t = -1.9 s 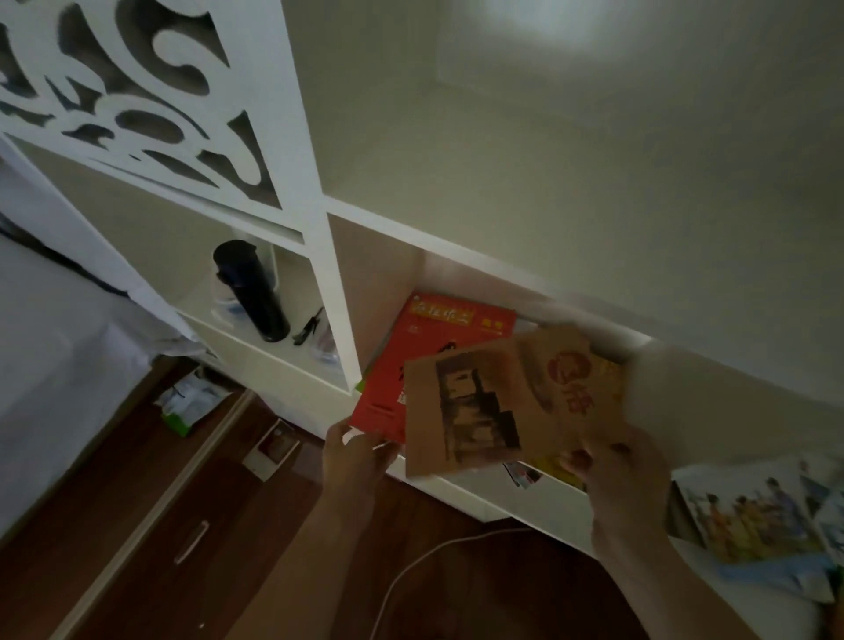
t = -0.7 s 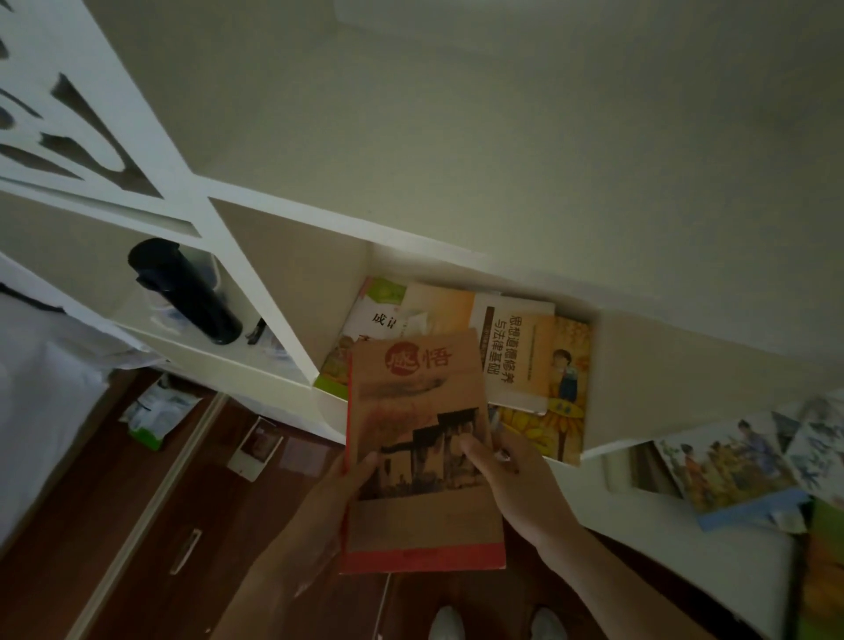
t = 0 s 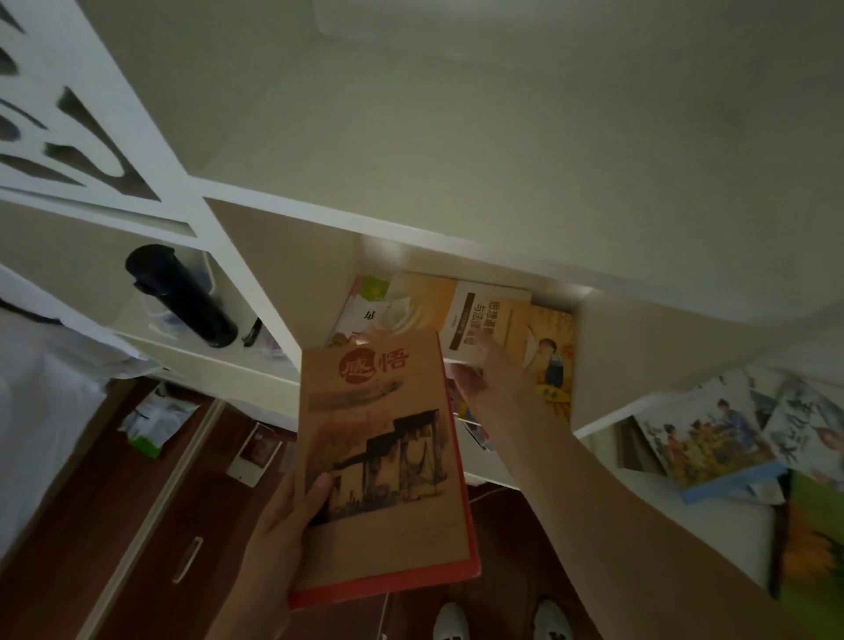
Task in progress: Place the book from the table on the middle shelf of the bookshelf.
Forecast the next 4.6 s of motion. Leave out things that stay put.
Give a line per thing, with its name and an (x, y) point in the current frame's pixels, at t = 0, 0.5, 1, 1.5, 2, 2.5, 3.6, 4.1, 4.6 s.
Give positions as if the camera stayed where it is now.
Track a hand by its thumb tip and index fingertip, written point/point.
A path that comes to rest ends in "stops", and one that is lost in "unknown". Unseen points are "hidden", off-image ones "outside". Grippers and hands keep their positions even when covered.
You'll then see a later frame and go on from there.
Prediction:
brown book with old houses on the cover: (382, 455) (394, 469) (452, 391) (486, 458) (737, 619) outside outside outside outside
red book: (389, 581) (384, 603) (453, 491) (504, 584) outside outside outside outside hidden
white and orange textbook: (462, 323) (503, 387) (495, 504) (759, 559) outside outside outside outside outside
left hand: (330, 476)/(328, 453) (348, 472)/(351, 443) (415, 398)/(390, 369) (432, 466)/(434, 424) (657, 615)/(643, 542) outside outside outside outside
right hand: (466, 329)/(474, 337) (509, 395)/(509, 381) (475, 389)/(526, 356) (519, 470)/(518, 446) (790, 626)/(787, 582) outside outside outside outside

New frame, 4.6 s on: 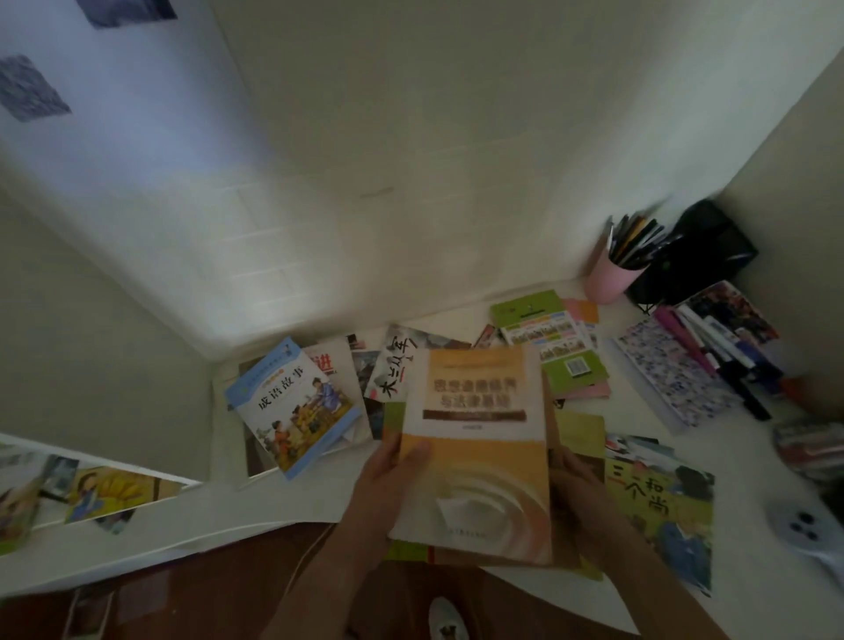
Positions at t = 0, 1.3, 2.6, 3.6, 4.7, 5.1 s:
brown book with old houses on the cover: (559, 508) (440, 500) stops
white and orange textbook: (475, 451) (537, 494) (498, 487) (408, 474) (486, 445) hidden
green textbook with orange flower: (406, 549) (452, 454) (440, 494) (419, 473) (487, 463) hidden
yellow-green textbook with orange flower: (583, 449) (583, 449) (565, 471) (478, 506) (491, 485) (602, 507)
left hand: (430, 442)/(431, 429) (414, 453)/(408, 436) (425, 507)/(387, 470) (455, 509)/(415, 457) (449, 506)/(433, 461) (546, 505)/(514, 504)
right hand: (539, 460)/(526, 448) (543, 479)/(542, 477) (594, 481)/(601, 470) (499, 492)/(503, 492) (502, 495)/(503, 457) (616, 488)/(611, 470)

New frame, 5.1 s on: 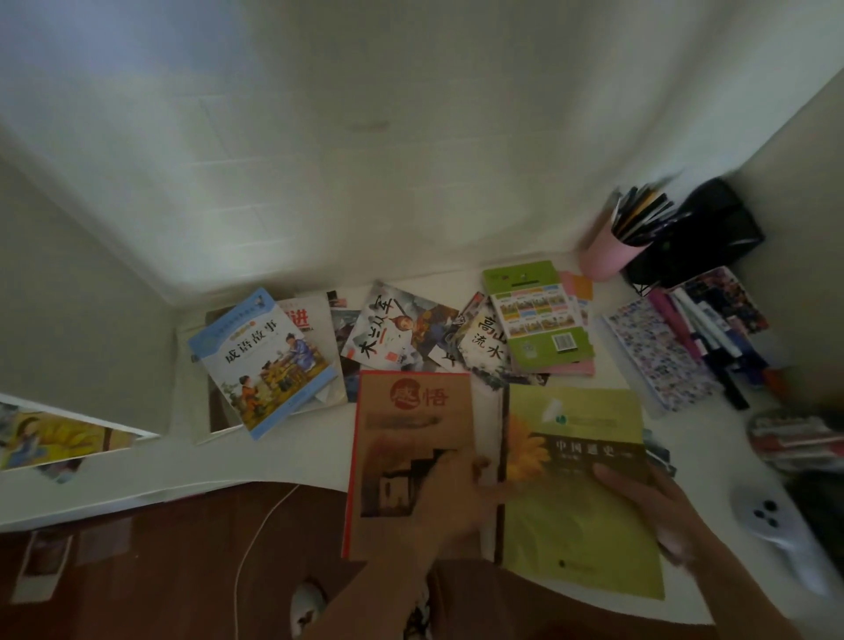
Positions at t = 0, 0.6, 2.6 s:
red book: (352, 465) (367, 442) hidden
left hand: (522, 481)/(488, 477) (393, 469)/(380, 469) unknown
right hand: (594, 468)/(589, 449) (464, 459)/(475, 436) unknown

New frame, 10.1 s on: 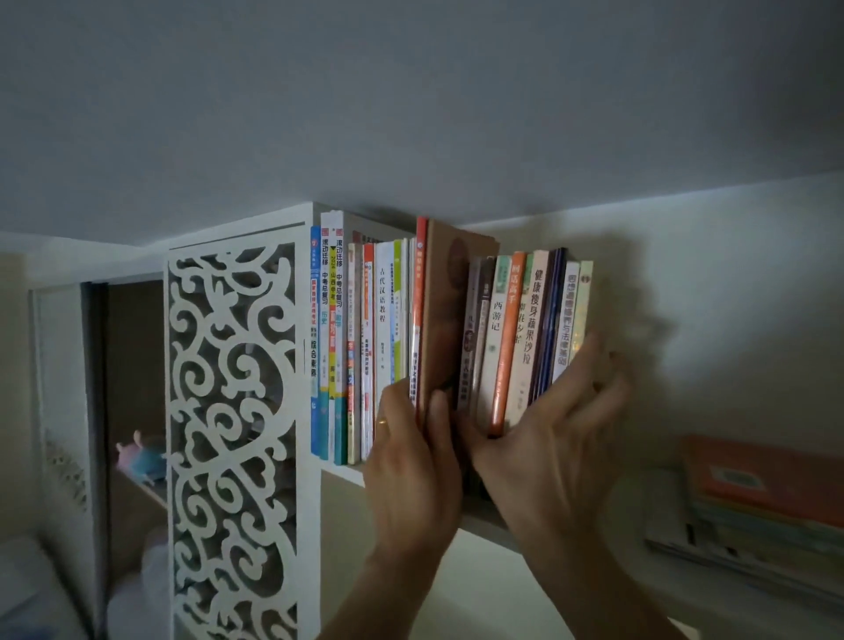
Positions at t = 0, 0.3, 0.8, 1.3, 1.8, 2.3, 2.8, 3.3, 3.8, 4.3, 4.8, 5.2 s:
brown book with old houses on the cover: (448, 337) (457, 336) (442, 266) (447, 352) stops
red book: (418, 330) (431, 328) (427, 262) (450, 359) stops
bunch of paperbacks with mixed spines: (525, 356) (540, 359) (507, 367) (508, 376) (499, 373) (499, 387) (498, 381) (477, 364) stops
stack of thin booklets with orange cover: (758, 508) (758, 508) (758, 508) (758, 508) (758, 508) (758, 508) (758, 508) (758, 508) outside outside (839, 421) (653, 370)
left hand: (437, 396)/(424, 392) (443, 391)/(427, 380) (469, 362)/(436, 303) (449, 433)/(430, 453) (480, 381)/(478, 405) (523, 267)/(511, 261) (550, 279)/(525, 261) (639, 303)/(609, 258) outside/(761, 457) outside/(723, 467) (784, 483)/(775, 410) (672, 400)/(646, 350)
right hand: (457, 399)/(594, 340) (460, 403)/(590, 319) (463, 392)/(540, 329) (487, 413)/(553, 327) (498, 395)/(547, 313) (515, 431)/(544, 284) (524, 479)/(565, 331) outside outside outside outside (651, 356)/(664, 359)

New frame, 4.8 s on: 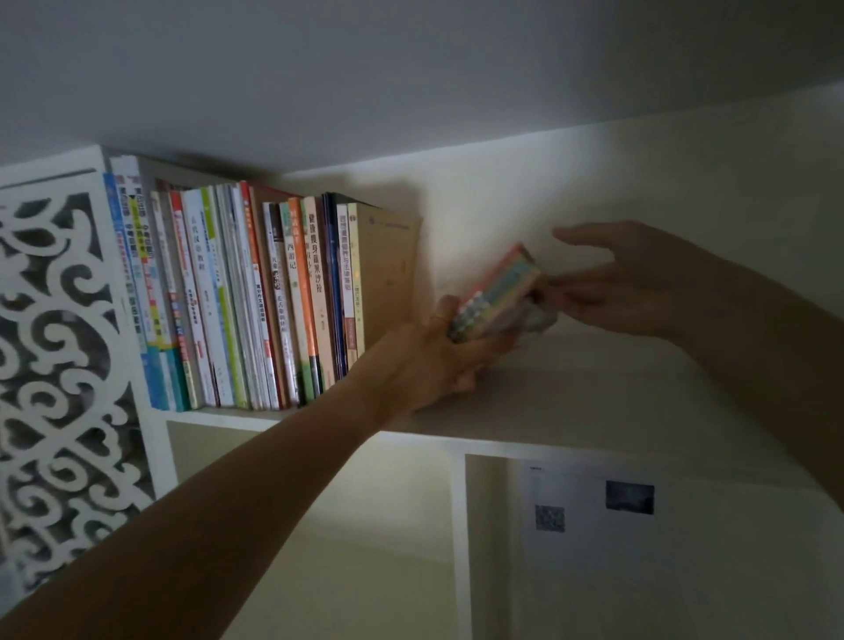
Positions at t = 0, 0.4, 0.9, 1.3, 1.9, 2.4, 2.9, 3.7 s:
stack of thin booklets with orange cover: (498, 301) (407, 283) (408, 311) (397, 299) (403, 330) (423, 386) hidden hidden
left hand: (494, 350)/(500, 305) (440, 308)/(424, 273) (482, 360)/(438, 290) (449, 356)/(426, 289) (457, 414)/(429, 341) outside/(348, 618) outside outside
right hand: (549, 236)/(544, 256) (410, 274)/(432, 277) (437, 294)/(444, 305) (418, 319)/(420, 322) (459, 366)/(463, 348) (515, 616)/(535, 541) outside outside

